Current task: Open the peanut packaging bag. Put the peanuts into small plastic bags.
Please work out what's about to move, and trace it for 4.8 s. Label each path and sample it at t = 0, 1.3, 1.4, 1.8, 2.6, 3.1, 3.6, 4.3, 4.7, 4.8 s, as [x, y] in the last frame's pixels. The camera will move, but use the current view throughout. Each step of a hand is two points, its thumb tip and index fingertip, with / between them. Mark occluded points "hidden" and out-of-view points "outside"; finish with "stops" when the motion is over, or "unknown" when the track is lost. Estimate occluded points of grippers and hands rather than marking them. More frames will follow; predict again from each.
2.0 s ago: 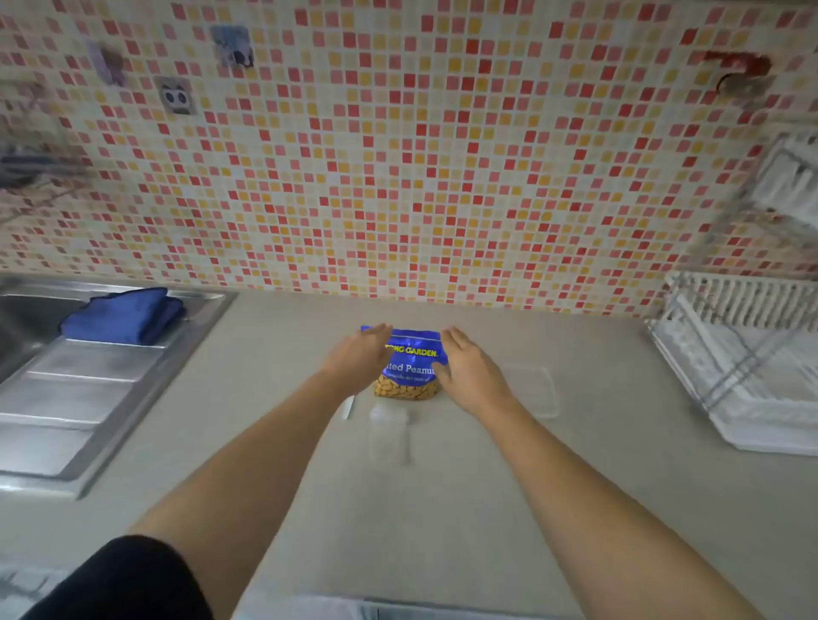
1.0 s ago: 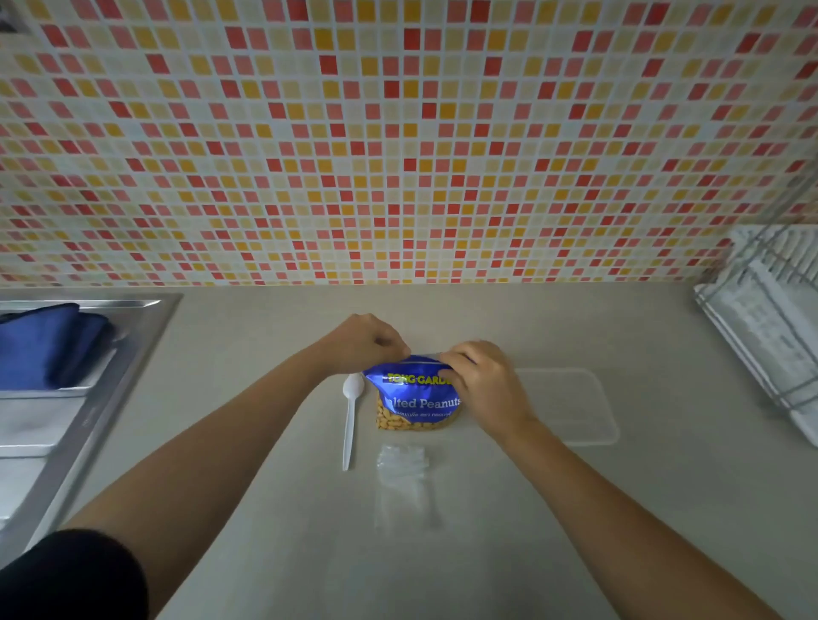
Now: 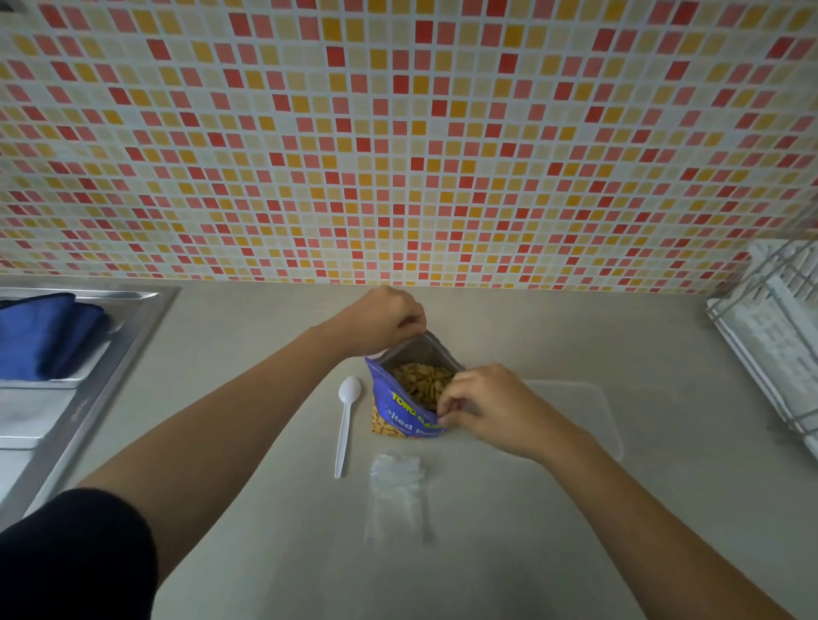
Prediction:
blue salted peanut bag: [412, 390] [417, 401] [417, 401] [424, 400] [419, 400] [419, 398] [421, 399] [427, 398] stops
white plastic spoon: [344, 424] [344, 424] [344, 424] [344, 424] [347, 410] [331, 336] [406, 341] [411, 356] stops
left hand: [420, 326]/[416, 331] [396, 361]/[402, 345] [399, 363]/[404, 346] [403, 369]/[407, 350] [341, 441]/[335, 436] [307, 358]/[318, 355] [405, 314]/[396, 309] [394, 468]/[394, 461] [389, 484]/[390, 471] [388, 486]/[390, 474]
right hand: [440, 417]/[441, 415] [447, 393]/[456, 353] [448, 391]/[457, 351] [447, 393]/[460, 349] [448, 396]/[461, 355] [448, 395]/[461, 352] [449, 395]/[462, 354] [446, 495]/[451, 455] [443, 526]/[453, 492] [442, 526]/[452, 491]

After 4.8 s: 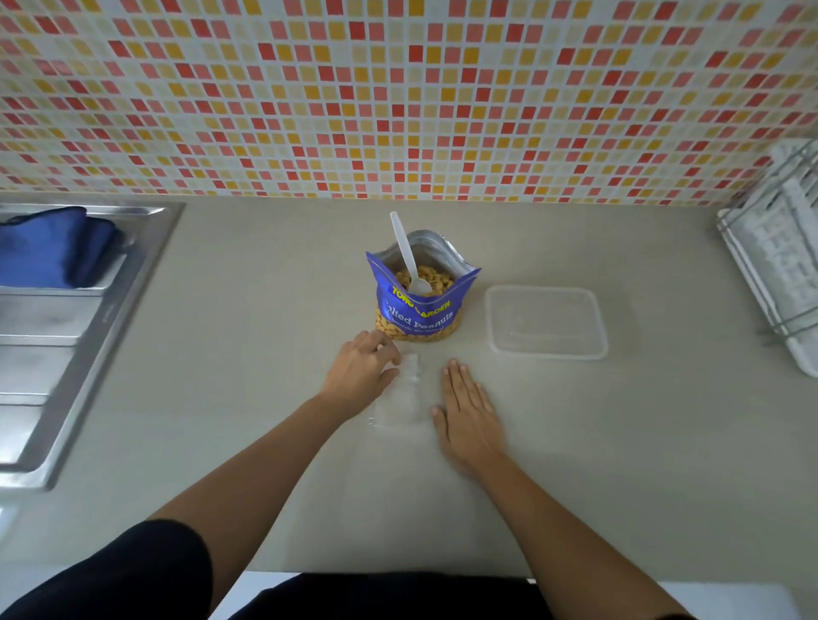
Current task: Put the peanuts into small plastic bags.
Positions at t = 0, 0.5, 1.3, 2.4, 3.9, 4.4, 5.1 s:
white plastic spoon: [408, 254] [408, 254] [408, 254] [408, 254] [391, 258] [365, 227] [418, 213]
small clear plastic bag: [397, 389] [406, 386] [437, 342] [452, 314] [494, 273] [455, 257] [444, 255]
left hand: [389, 377]/[390, 366] [395, 366]/[391, 367] [398, 333]/[401, 322] [421, 309]/[430, 311] [350, 236]/[359, 241] [320, 202]/[334, 204] [410, 175]/[414, 185]
right hand: [437, 410]/[447, 384] [435, 383]/[435, 362] [456, 358]/[467, 327] [427, 332]/[444, 285] [467, 274]/[481, 244] [432, 270]/[448, 239] [414, 263]/[434, 226]

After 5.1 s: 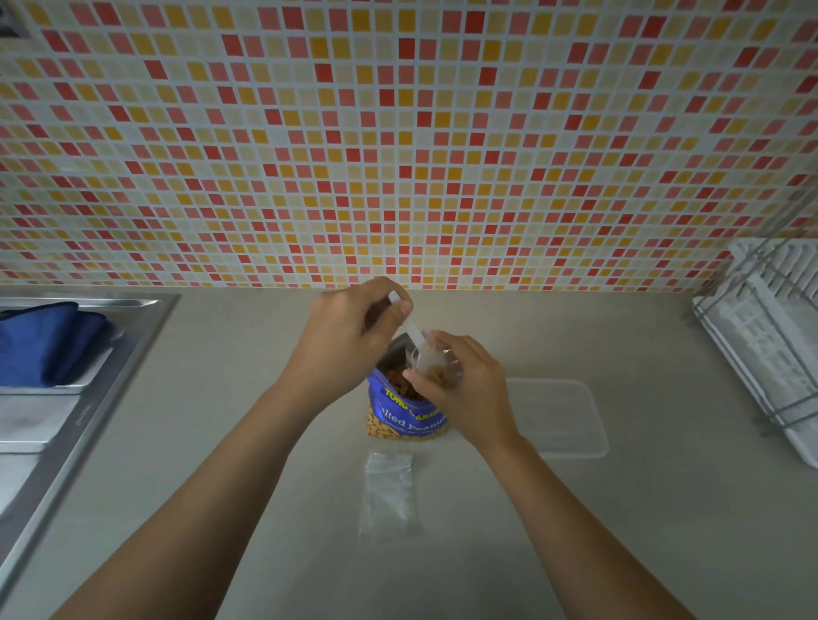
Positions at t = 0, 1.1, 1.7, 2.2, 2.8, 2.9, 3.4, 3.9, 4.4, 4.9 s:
white plastic spoon: [412, 329] [400, 365] [392, 358] [362, 320] [364, 314] [390, 360] [376, 359] stops
small clear plastic bag: [437, 363] [478, 378] [481, 375] [451, 368] [468, 390] [477, 401] [521, 453] [579, 526] [597, 523] [586, 541]
left hand: [403, 295]/[407, 302] [381, 339]/[389, 349] [355, 337]/[367, 342] [317, 296]/[326, 297] [341, 295]/[353, 303] [361, 331]/[369, 335] [503, 474]/[497, 461] [561, 541]/[568, 544] [577, 527]/[571, 503] [454, 494]/[455, 473]
right hand: [407, 369]/[427, 331] [447, 369]/[468, 346] [451, 366]/[472, 342] [426, 375]/[446, 338] [433, 366]/[468, 361] [445, 367]/[482, 372] [489, 415]/[521, 417] [575, 525]/[578, 520] [601, 517]/[598, 507] [498, 519]/[490, 491]

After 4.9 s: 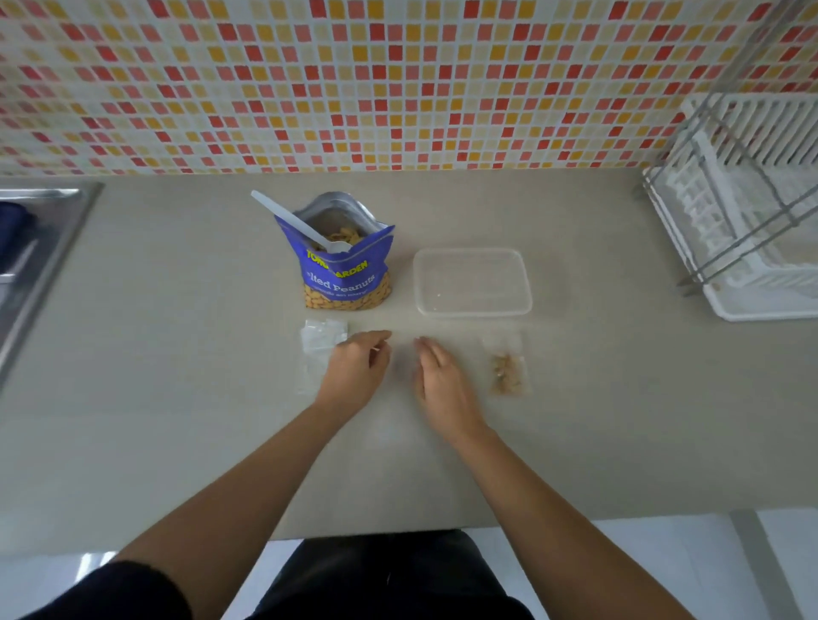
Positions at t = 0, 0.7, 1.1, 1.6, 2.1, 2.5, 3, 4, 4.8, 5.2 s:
white plastic spoon: [299, 224] [299, 224] [299, 224] [299, 224] [299, 224] [299, 224] [299, 224] [309, 227] [298, 217] [286, 174]
small clear plastic bag: hidden [333, 349] [327, 306] [327, 221] [329, 231] [336, 224] [347, 236] [381, 227] [387, 222] [360, 212]
left hand: [383, 348]/[387, 332] [321, 339]/[322, 330] [311, 289]/[320, 292] [284, 201]/[300, 192] [280, 218]/[286, 199] [289, 216]/[299, 212] [323, 222]/[325, 223] [275, 194]/[286, 202] [243, 195]/[255, 193] [222, 134]/[233, 134]
right hand: [422, 367]/[421, 348] [363, 389]/[386, 354] [347, 338]/[355, 316] [345, 237]/[361, 187] [362, 241]/[372, 195] [347, 244]/[362, 185] [321, 253]/[331, 212] [350, 238]/[373, 213] [354, 236]/[375, 199] [332, 230]/[353, 192]

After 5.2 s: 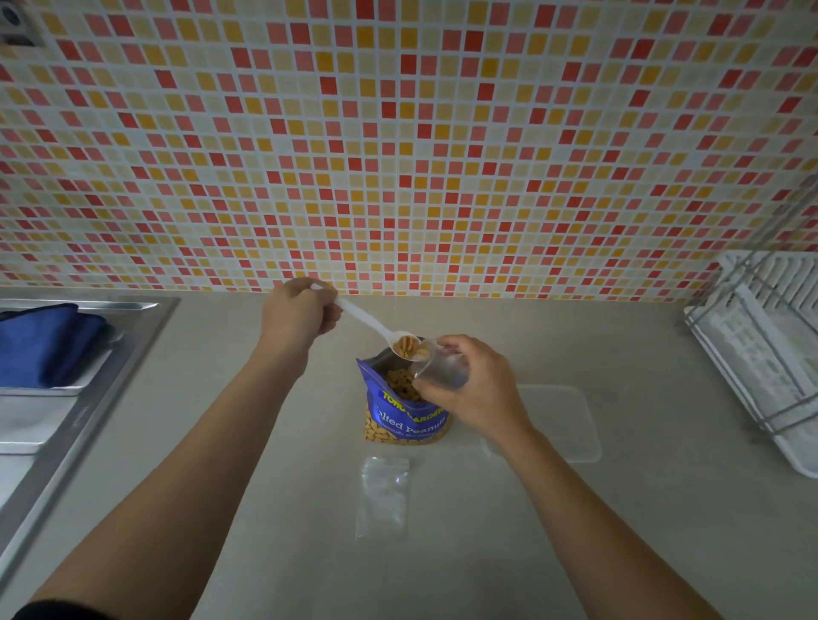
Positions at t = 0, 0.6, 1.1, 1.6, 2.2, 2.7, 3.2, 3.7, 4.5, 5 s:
white plastic spoon: [368, 320] [413, 327] [392, 342] [394, 370] [395, 366] [373, 356] [369, 322] [370, 301] [379, 365] [379, 365]
small clear plastic bag: [444, 366] [438, 363] [472, 370] [467, 377] [470, 379] [471, 374] [442, 367] [453, 375] [453, 383] [521, 497]
left hand: [324, 292]/[330, 289] [397, 308]/[405, 306] [373, 322]/[381, 325] [357, 347]/[375, 355] [363, 342]/[373, 350] [326, 339]/[339, 338] [330, 292]/[340, 295] [336, 284]/[345, 287] [454, 424]/[465, 410] [519, 497]/[523, 490]
right hand: [417, 382]/[436, 345] [413, 361]/[430, 336] [446, 370]/[465, 349] [446, 382]/[460, 362] [448, 388]/[457, 367] [444, 383]/[462, 357] [416, 371]/[435, 342] [432, 365]/[463, 343] [481, 395]/[493, 386] [533, 470]/[534, 470]

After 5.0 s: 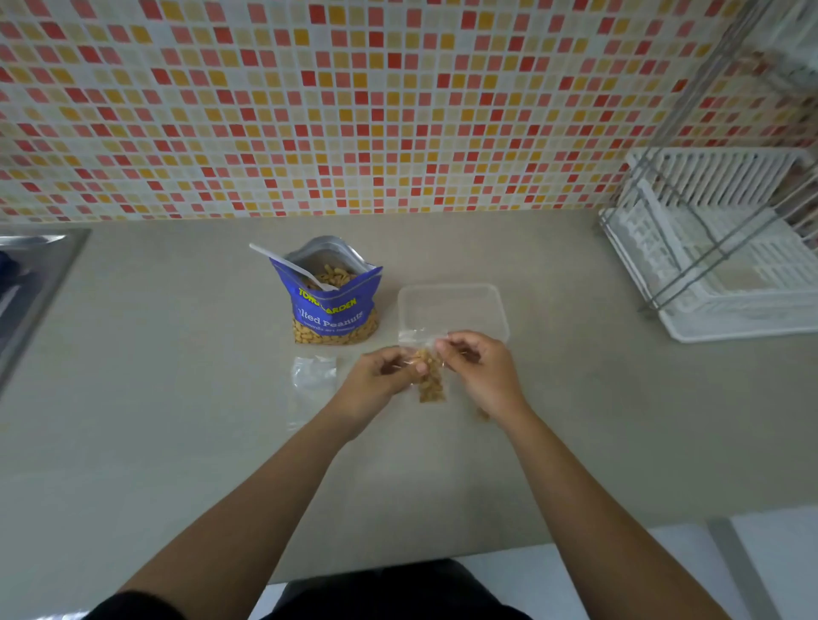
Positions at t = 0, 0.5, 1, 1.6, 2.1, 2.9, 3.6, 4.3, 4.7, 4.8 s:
small clear plastic bag: [483, 409] [483, 409] [497, 389] [478, 395] [478, 395] [478, 395] [478, 395] [478, 395] hidden hidden
small clear plastic bag: [426, 368] [434, 401] [461, 399] [447, 400] stops
small clear plastic bag: hidden hidden hidden [320, 385] [313, 385] [336, 349] [347, 308] [336, 292] [341, 290] [344, 283]
left hand: [425, 369]/[428, 363] [428, 391]/[412, 379] [458, 411]/[447, 385] [306, 399]/[309, 386] [309, 404]/[304, 399] [308, 335]/[316, 325] [298, 297]/[296, 263] [288, 288]/[271, 249] [308, 282]/[294, 247] [299, 258]/[282, 236]
right hand: [436, 345]/[436, 344] [488, 400]/[479, 381] [491, 411]/[493, 386] [352, 389]/[347, 365] [332, 372]/[329, 370] [343, 346]/[358, 306] [370, 303]/[375, 268] [345, 299]/[361, 243] [312, 312]/[323, 263] [315, 304]/[328, 260]

